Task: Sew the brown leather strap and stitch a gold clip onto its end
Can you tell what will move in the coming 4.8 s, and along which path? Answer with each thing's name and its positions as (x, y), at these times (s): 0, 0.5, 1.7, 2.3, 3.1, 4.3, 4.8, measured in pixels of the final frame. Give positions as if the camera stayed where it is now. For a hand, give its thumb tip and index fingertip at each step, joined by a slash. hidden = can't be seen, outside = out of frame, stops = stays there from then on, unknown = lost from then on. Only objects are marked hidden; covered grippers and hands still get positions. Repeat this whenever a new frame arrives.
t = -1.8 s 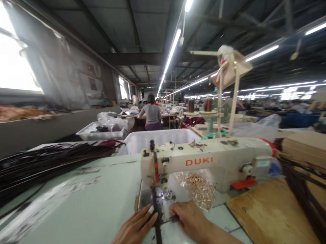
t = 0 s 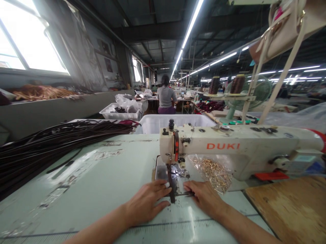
brown leather strap with gold clips: (171, 183) (170, 174) (155, 149) (150, 152) (150, 159) hidden hidden
left hand: (168, 204)/(174, 190) (169, 180)/(170, 177) (164, 178)/(169, 170) (161, 179)/(168, 172) (163, 210)/(171, 177) unknown

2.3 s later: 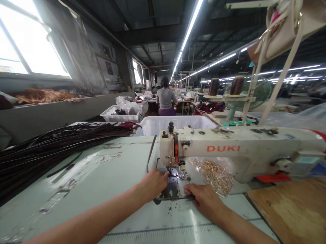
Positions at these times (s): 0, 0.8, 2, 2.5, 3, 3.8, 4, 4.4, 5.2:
brown leather strap with gold clips: (150, 155) (151, 162) hidden hidden hidden (173, 221) stops
left hand: (161, 182)/(168, 175) (164, 214)/(171, 180) unknown

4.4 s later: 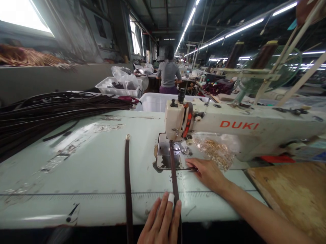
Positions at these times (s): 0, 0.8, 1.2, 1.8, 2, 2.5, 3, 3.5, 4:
brown leather strap with gold clips: (175, 186) (175, 187) (175, 183) (175, 181) (175, 179) (174, 177) (174, 173) stops
left hand: (170, 223)/(180, 204) (172, 235)/(181, 203) (172, 229)/(181, 204) (171, 223)/(180, 204) (170, 219)/(180, 203) (175, 220)/(178, 197) (172, 205)/(177, 191) (174, 200)/(177, 189) (169, 191)/(179, 187)

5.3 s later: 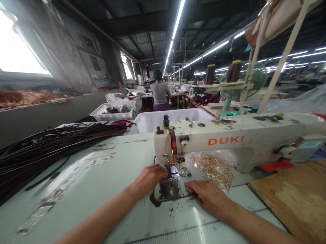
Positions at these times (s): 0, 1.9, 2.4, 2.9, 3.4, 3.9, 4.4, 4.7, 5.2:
brown leather strap: hidden (294, 206) (74, 136) (121, 171) (79, 169) (73, 172) (66, 177) (65, 180) (56, 186)
gold swivel clip: hidden hidden hidden hidden hidden hidden (216, 166) (198, 203) (188, 209)
dark metal thread snips: (192, 195) hidden outside (203, 207) (213, 163) (208, 158) (224, 160) (207, 197) (193, 205)
right hand: (194, 191)/(188, 191) outside outside (192, 214)/(192, 228) (209, 166)/(207, 169) (208, 164)/(210, 163) (217, 165)/(211, 164) (203, 204)/(206, 206) (182, 204)/(184, 213)

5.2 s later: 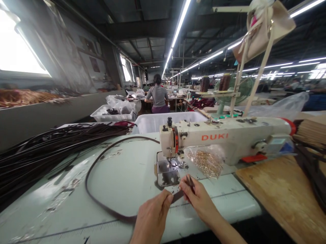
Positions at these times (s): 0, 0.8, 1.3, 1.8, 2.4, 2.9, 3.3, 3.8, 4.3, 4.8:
brown leather strap: (92, 167) (90, 165) (85, 167) (85, 165) (73, 163) (83, 161) (98, 153) (98, 151) (101, 150) (113, 144)
gold swivel clip: (186, 187) (174, 195) (170, 207) (170, 205) (153, 197) (166, 196) (176, 183) (174, 180) (171, 179) (172, 177)
dark metal thread snips: (190, 183) (182, 202) (186, 201) (182, 200) (161, 200) (173, 196) (176, 174) hidden hidden hidden
left hand: (169, 196)/(170, 209) (166, 205)/(172, 203) (164, 213)/(167, 215) (161, 206)/(163, 209) (142, 199)/(146, 205) (157, 197)/(161, 199) (166, 175)/(168, 178) (166, 173)/(166, 175) (166, 176)/(168, 178) (168, 168)/(170, 168)
right hand: (182, 181)/(183, 189) (176, 198)/(176, 198) (173, 205)/(169, 212) (171, 203)/(169, 212) (149, 200)/(150, 205) (160, 199)/(172, 207) (173, 176)/(174, 178) (173, 176)/(169, 177) (171, 176)/(170, 177) (174, 172)/(171, 171)

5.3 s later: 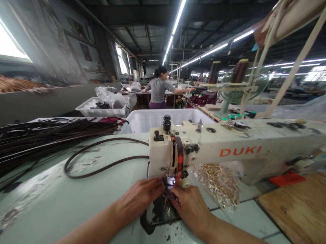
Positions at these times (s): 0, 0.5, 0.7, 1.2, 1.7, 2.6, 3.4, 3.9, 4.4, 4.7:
brown leather strap: (71, 158) (73, 159) (75, 158) (71, 160) (93, 151) (107, 153) (131, 151) (138, 158) (137, 155) (141, 156)
gold swivel clip: (167, 203) (167, 197) (166, 191) (166, 193) (160, 194) (167, 184) (168, 182) hidden hidden hidden
left hand: (162, 193)/(165, 191) (161, 191)/(165, 189) (161, 190)/(167, 187) (160, 182)/(164, 180) unknown
right hand: (173, 198)/(167, 193) (177, 192)/(174, 191) (179, 185)/(178, 186) (178, 184)/(176, 184) (176, 194)/(171, 186) (174, 181)/(173, 180) (173, 180)/(171, 179) (170, 183)/(172, 177) (172, 194)/(171, 188) (169, 192)/(169, 187)

